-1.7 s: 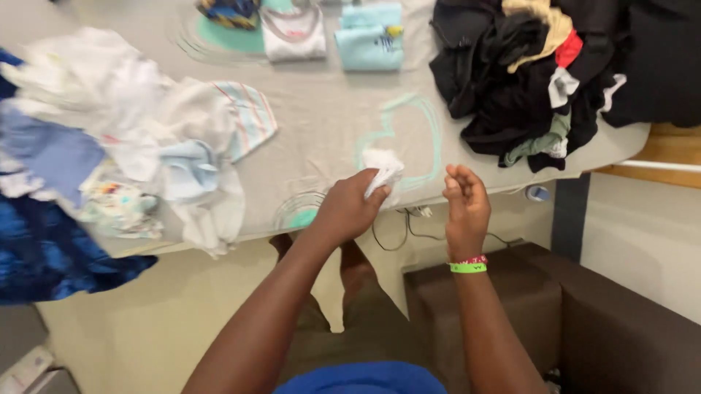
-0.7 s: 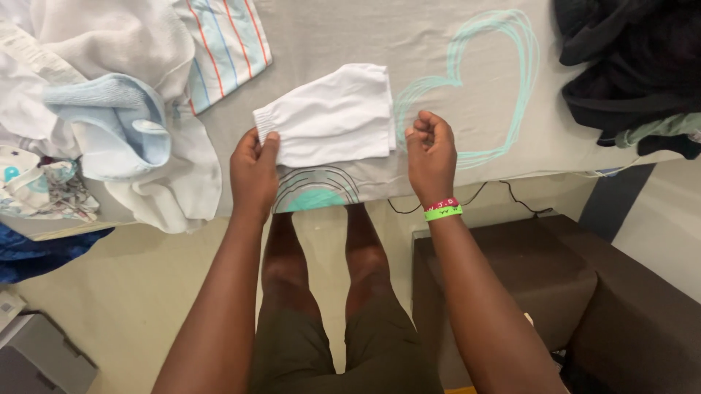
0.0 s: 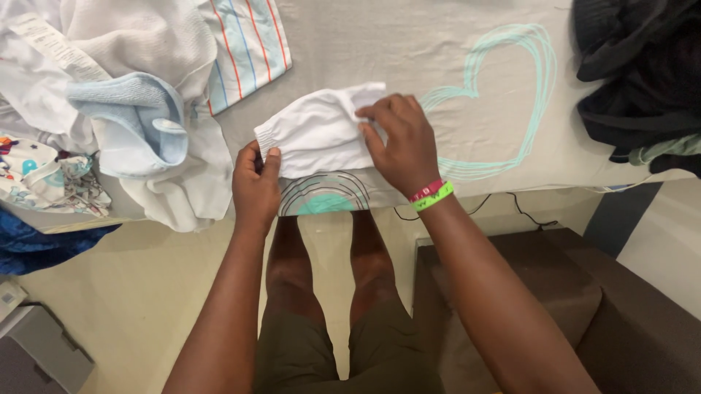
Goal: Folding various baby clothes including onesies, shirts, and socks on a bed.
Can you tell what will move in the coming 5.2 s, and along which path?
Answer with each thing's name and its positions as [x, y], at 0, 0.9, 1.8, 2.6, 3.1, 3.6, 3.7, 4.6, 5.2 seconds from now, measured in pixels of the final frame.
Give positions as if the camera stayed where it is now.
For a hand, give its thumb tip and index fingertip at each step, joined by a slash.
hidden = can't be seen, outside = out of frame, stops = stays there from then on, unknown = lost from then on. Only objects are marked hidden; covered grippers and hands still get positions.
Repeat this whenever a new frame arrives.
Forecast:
small white baby shorts: [323, 134] [325, 126] [323, 132] [355, 113] [359, 114] [354, 114] [352, 119] [352, 125] [362, 115]
left hand: [274, 151]/[268, 143] [275, 152]/[270, 144] [279, 157]/[275, 149] [349, 158]/[342, 131] [348, 123]/[339, 103] [343, 124]/[335, 105] [334, 129]/[326, 112] [334, 121]/[329, 113] [345, 91]/[352, 86]
right hand: [364, 124]/[364, 111] [372, 80]/[388, 63] [349, 129]/[352, 115] [378, 121]/[386, 105] [380, 130]/[394, 114] [370, 139]/[369, 126] [374, 133]/[378, 120] [366, 123]/[365, 115] [376, 130]/[365, 111]

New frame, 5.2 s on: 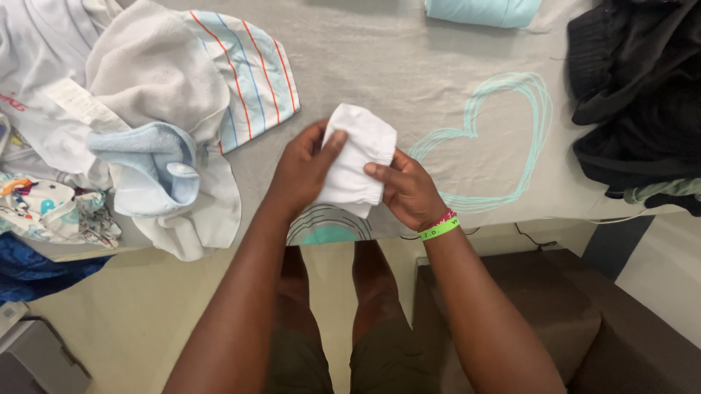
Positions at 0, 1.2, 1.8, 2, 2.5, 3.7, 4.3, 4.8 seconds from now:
small white baby shorts: [356, 156] outside outside stops
white Bluey cartoon print shorts: [57, 212] [57, 212] [57, 212] [57, 212] [51, 207] outside hidden hidden
left hand: [340, 133]/[348, 125] [309, 172]/[321, 168] [210, 210]/[226, 199] [131, 238]/[161, 229] [24, 239]/[45, 227] unknown
right hand: [370, 169]/[359, 148] outside [250, 176]/[247, 164] [162, 202]/[166, 185] [37, 247]/[26, 234] outside unknown

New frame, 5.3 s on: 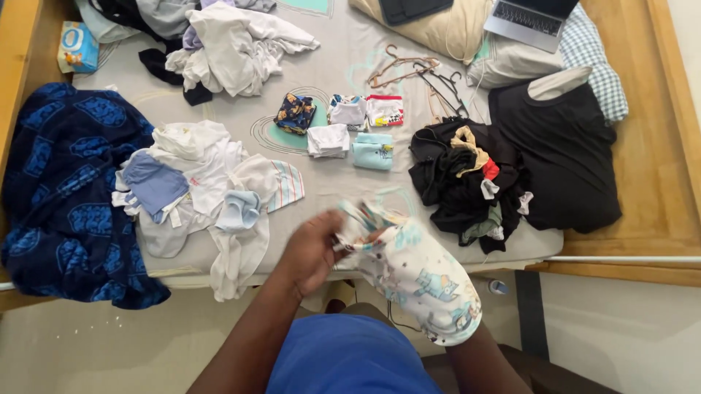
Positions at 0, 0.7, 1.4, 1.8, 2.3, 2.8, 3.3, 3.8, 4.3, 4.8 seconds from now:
white Bluey cartoon print shorts: [414, 271] [379, 220] [378, 221] [352, 228] [320, 235] [346, 256] [352, 264] [345, 268] [349, 255] [352, 231]
left hand: [336, 216]/[347, 215] [399, 249]/[400, 234] [357, 244]/[367, 236] [269, 202]/[291, 194] [302, 210]/[310, 193] [356, 256]/[353, 223] [342, 235]/[352, 216] [326, 249]/[355, 249] [321, 241]/[355, 232] [291, 217]/[317, 214]
right hand: [408, 240]/[385, 239] [409, 258]/[397, 248] [350, 221]/[332, 207] [412, 249]/[407, 241] [391, 261]/[387, 254] [377, 230]/[370, 228] [387, 229]/[386, 214] [380, 213]/[364, 211] [363, 259]/[354, 248] [414, 203]/[385, 192]

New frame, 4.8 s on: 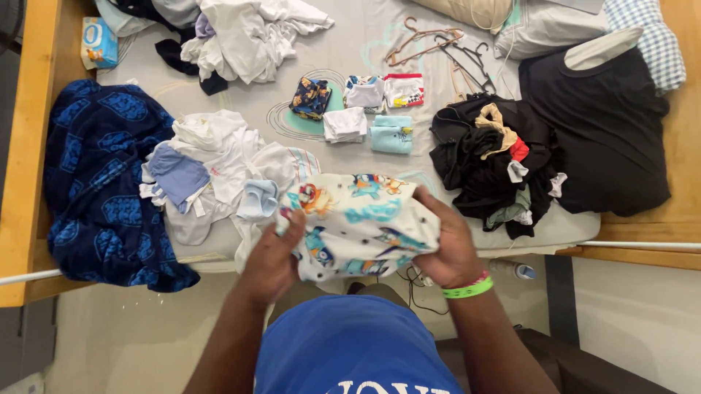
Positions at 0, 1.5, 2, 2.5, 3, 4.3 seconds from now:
white Bluey cartoon print shorts: [359, 224] [362, 194] [361, 209] [364, 220] [374, 208] [392, 222]
left hand: [295, 213]/[323, 208] [298, 201]/[323, 182] [300, 189]/[314, 159] [296, 190]/[300, 188] [313, 194]/[315, 189] [338, 206]/[339, 205]
right hand: [424, 193]/[394, 183] [402, 216]/[402, 203] [411, 207]/[403, 192] [417, 193]/[406, 170] [423, 193]/[415, 178] [424, 193]/[426, 185]

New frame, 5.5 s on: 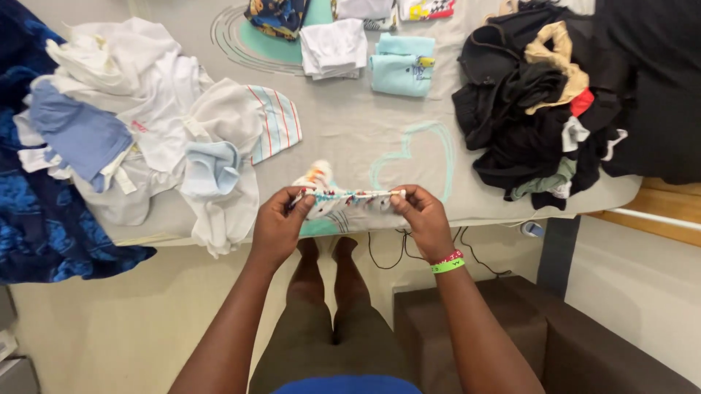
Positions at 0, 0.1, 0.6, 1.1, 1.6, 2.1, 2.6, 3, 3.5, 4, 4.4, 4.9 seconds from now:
white Bluey cartoon print shorts: [345, 195] [347, 187] [370, 164] [349, 145] [350, 167] [367, 185] [372, 195] [382, 217] [371, 202] stops
left hand: [311, 199]/[313, 196] [314, 191]/[314, 187] [328, 146]/[327, 141] [317, 195]/[321, 189] [326, 210]/[326, 204] [328, 180]/[334, 179] [338, 201]/[334, 207] [354, 216]/[353, 220] [346, 208]/[348, 212] [345, 198]/[359, 200] [364, 199]/[372, 205] [369, 199]/[375, 196]
right hand: [393, 199]/[389, 195] [396, 194]/[392, 188] [416, 152]/[414, 144] [390, 195]/[390, 182] [389, 205]/[391, 198] [406, 178]/[408, 172] [430, 192]/[424, 185] [419, 195]/[408, 184] [403, 191]/[392, 183] [410, 196]/[399, 188] [397, 196]/[386, 190] [391, 199]/[382, 188]

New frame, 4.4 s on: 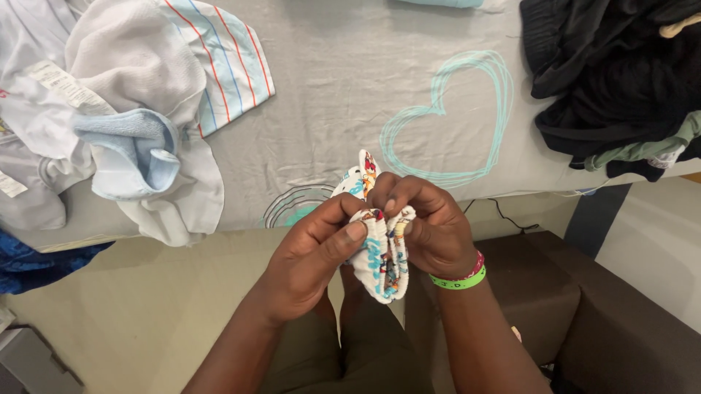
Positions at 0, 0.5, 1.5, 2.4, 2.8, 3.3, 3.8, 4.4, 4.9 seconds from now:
white Bluey cartoon print shorts: [378, 239] [371, 237] [311, 196] [278, 190] [308, 186] [355, 189] [319, 200] [311, 205] [319, 212]
left hand: [356, 229]/[371, 234] [365, 225]/[377, 216] [277, 257]/[272, 231] [260, 244]/[247, 221] [284, 242]/[275, 225] [321, 250]/[344, 199] [283, 283]/[312, 234] [241, 249]/[236, 222] [248, 265]/[254, 232]
right hand: [414, 225]/[394, 212] [404, 228]/[387, 205] [374, 169]/[367, 151] [365, 186]/[382, 119] [336, 252]/[340, 218] [351, 246]/[347, 220] [350, 157]/[335, 147] [385, 183]/[377, 171] [382, 182]/[358, 186]

